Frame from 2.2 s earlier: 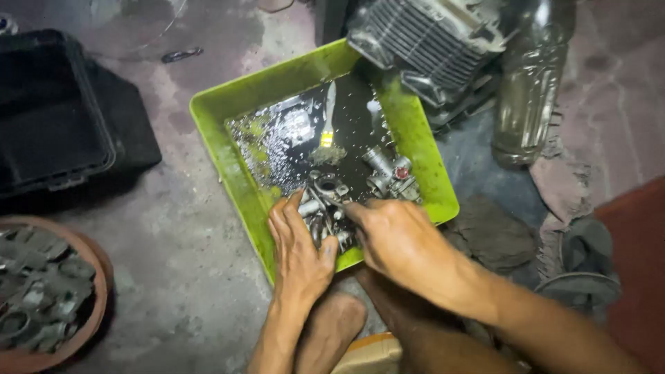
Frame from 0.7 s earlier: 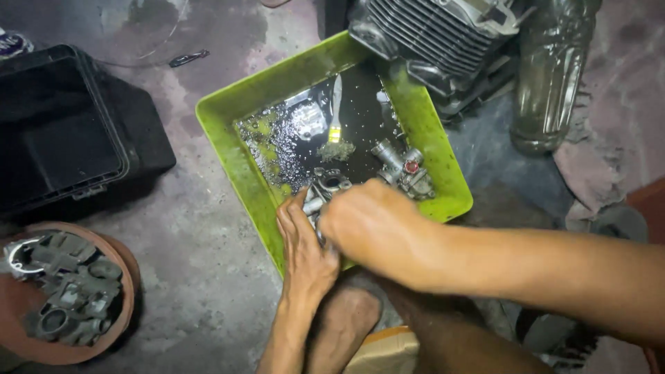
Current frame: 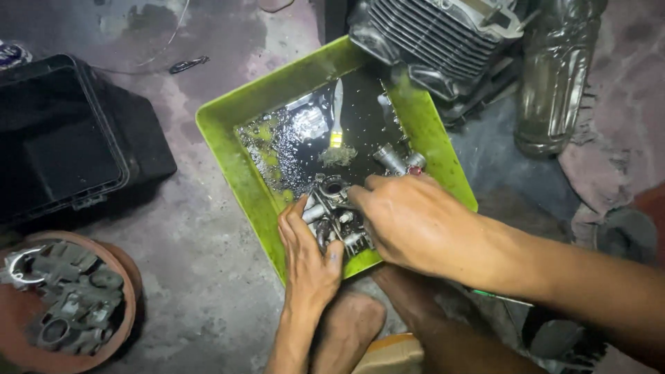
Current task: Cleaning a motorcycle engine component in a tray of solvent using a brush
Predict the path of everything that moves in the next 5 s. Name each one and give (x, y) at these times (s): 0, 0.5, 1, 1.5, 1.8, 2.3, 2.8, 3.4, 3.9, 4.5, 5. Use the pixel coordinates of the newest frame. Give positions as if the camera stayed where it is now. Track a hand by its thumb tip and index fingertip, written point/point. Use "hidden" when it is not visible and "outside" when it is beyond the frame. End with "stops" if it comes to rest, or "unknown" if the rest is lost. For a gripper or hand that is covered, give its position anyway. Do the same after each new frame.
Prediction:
small metal cylinder head: (335, 216) (332, 216) (330, 216) (328, 216) (325, 215) (328, 207) (335, 215) (324, 207) (339, 215) (337, 219) (333, 226)
paintbrush with red-tipped handle: (337, 129) (337, 129) (337, 129) (337, 129) (337, 129) (337, 129) (337, 129) (337, 129) (337, 129) (347, 120) (318, 179)
left hand: (339, 238)/(308, 201) (339, 239)/(308, 199) (336, 235)/(305, 199) (334, 241)/(305, 199) (334, 244)/(305, 200) (337, 236)/(302, 201) (335, 247)/(307, 196) (332, 236)/(304, 200) (339, 238)/(307, 199) (335, 240)/(307, 201) (329, 247)/(303, 194)
right hand: (385, 225)/(368, 209) (379, 234)/(367, 224) (371, 228)/(368, 217) (369, 227)/(355, 225) (352, 219)/(364, 230) (336, 246)/(339, 254) (373, 214)/(359, 198) (370, 239)/(350, 224) (350, 139)/(362, 143) (357, 138)/(337, 93) (329, 202)/(324, 195)

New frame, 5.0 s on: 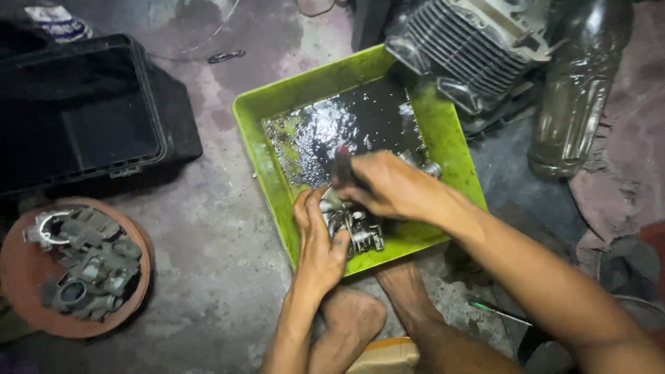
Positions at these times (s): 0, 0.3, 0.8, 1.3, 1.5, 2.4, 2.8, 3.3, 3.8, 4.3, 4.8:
small metal cylinder head: (351, 220) (349, 223) (346, 222) (346, 218) (345, 218) (345, 207) (342, 210) (348, 218) stops
paintbrush with red-tipped handle: (342, 175) (343, 187) (332, 189) (320, 179) (323, 181) (369, 127) (384, 135) (388, 218) (389, 223) (388, 219) (386, 218)
left hand: (346, 238)/(326, 188) (336, 232)/(326, 185) (326, 225)/(324, 184) (326, 220)/(325, 181) (328, 218)/(325, 186) (386, 235)/(306, 201) (355, 246)/(310, 194) (370, 240)/(324, 195) (364, 240)/(323, 198) (365, 238)/(321, 198) (371, 239)/(323, 197)
right hand: (350, 197)/(346, 190) (364, 195)/(334, 189) (364, 196)/(326, 195) (361, 182)/(328, 174) (362, 190)/(324, 183) (383, 134)/(361, 122) (364, 143)/(366, 132) (374, 217)/(361, 211) (365, 226)/(354, 210) (367, 224)/(355, 212) (367, 219)/(355, 212)

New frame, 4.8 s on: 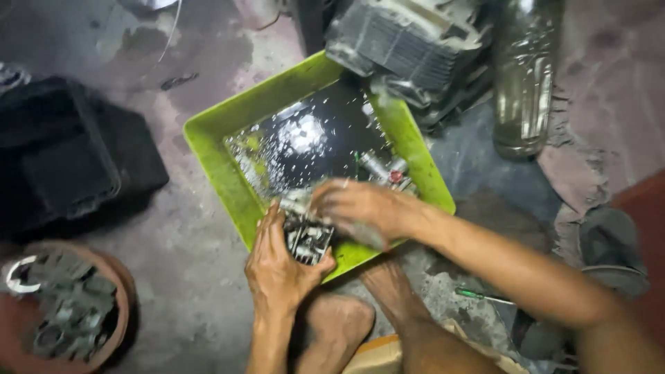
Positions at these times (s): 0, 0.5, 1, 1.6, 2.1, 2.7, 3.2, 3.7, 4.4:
paintbrush with red-tipped handle: (347, 222) (338, 151) (352, 226) (348, 206) (343, 200) (352, 213) (356, 202) (342, 161) (328, 197)
left hand: (335, 246)/(281, 209) (332, 247)/(282, 211) (340, 250)/(279, 209) (331, 246)/(282, 208) (333, 247)/(282, 210) (329, 245)/(283, 210) (342, 259)/(287, 211) (332, 244)/(283, 209) (338, 245)/(282, 210)
right hand: (328, 225)/(314, 221) (339, 157)/(328, 157) (325, 225)/(311, 222) (329, 207)/(327, 196) (339, 204)/(324, 191) (336, 213)/(337, 205) (357, 210)/(346, 206) (325, 162)/(321, 165) (317, 186)/(325, 210)

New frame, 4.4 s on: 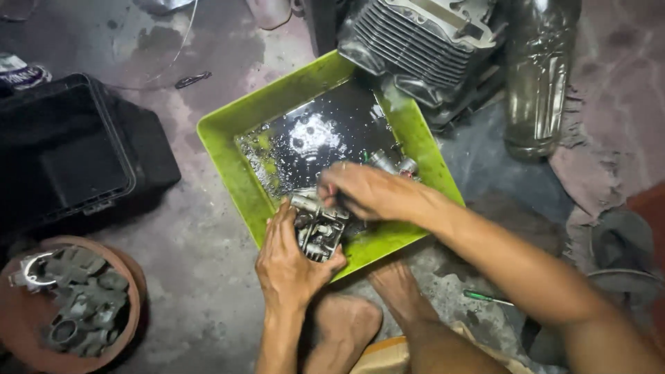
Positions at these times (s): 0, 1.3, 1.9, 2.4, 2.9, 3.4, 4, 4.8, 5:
paintbrush with red-tipped handle: (339, 197) (319, 207) (328, 197) (326, 194) (344, 113) (346, 190) (343, 217) (346, 208) (345, 190)
right hand: (328, 185)/(336, 210) (340, 205)/(320, 211) (345, 190)/(327, 200) (316, 201)/(321, 193) (360, 115)/(340, 127) (334, 194)/(326, 192) (322, 229)/(318, 224) (355, 211)/(333, 204) (362, 194)/(329, 184)

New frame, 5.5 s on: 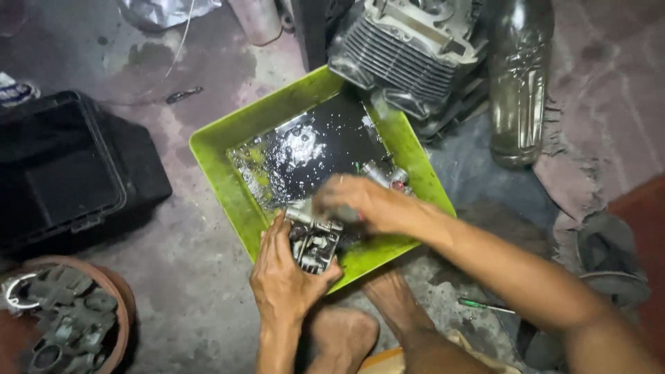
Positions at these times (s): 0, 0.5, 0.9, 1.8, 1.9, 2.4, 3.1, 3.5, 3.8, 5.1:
paintbrush with red-tipped handle: (339, 212) (333, 222) (331, 198) (335, 119) (336, 120) (343, 194) (321, 200) (327, 188) (323, 197) (299, 199)
left hand: (337, 255)/(287, 220) (335, 253)/(287, 218) (334, 252)/(286, 216) (332, 254)/(288, 218) (333, 256)/(288, 218) (338, 252)/(286, 218) (334, 253)/(285, 219) (339, 251)/(286, 219) (336, 258)/(289, 223) (335, 264)/(291, 237)
right hand: (353, 210)/(316, 215) (339, 226)/(312, 223) (346, 196)/(316, 195) (353, 125)/(329, 117) (344, 121)/(329, 131) (326, 203)/(319, 200) (311, 211)/(301, 205) (309, 200)/(299, 197) (307, 211)/(295, 205) (298, 208)/(294, 200)

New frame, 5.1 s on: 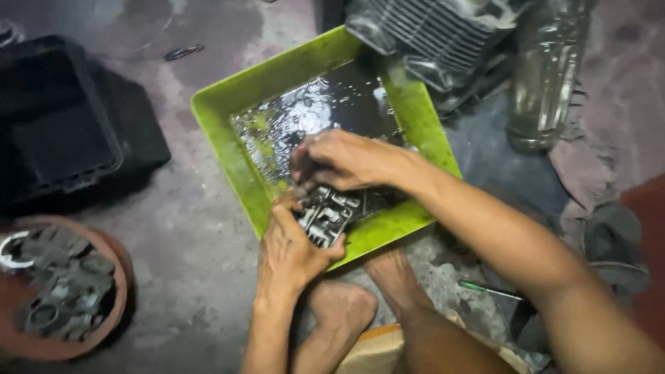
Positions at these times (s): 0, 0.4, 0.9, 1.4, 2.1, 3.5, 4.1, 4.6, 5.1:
small metal cylinder head: (327, 213) (327, 207) (327, 209) (326, 208) (332, 207) (327, 197) stops
paintbrush with red-tipped handle: (310, 172) (344, 116) (331, 175) (342, 173) (356, 187) (369, 97) stops
green-handled screwdriver: (365, 202) (365, 202) (365, 202) (365, 202) (365, 202) (376, 164) (394, 193) (380, 195) (320, 192)
left hand: (342, 242)/(299, 211) (339, 240)/(301, 211) (341, 238)/(301, 208) (340, 239)/(301, 209) (343, 241)/(304, 212) (342, 229)/(317, 211) (332, 236)/(307, 185) (340, 242)/(316, 187) (329, 251)/(309, 205)
right hand: (309, 181)/(305, 172) (346, 138)/(346, 127) (331, 182)/(316, 174) (348, 177)/(332, 175) (381, 184)/(350, 183) (361, 155)/(369, 133) (402, 216)/(412, 204) (397, 223)/(393, 209) (372, 246)/(358, 223)

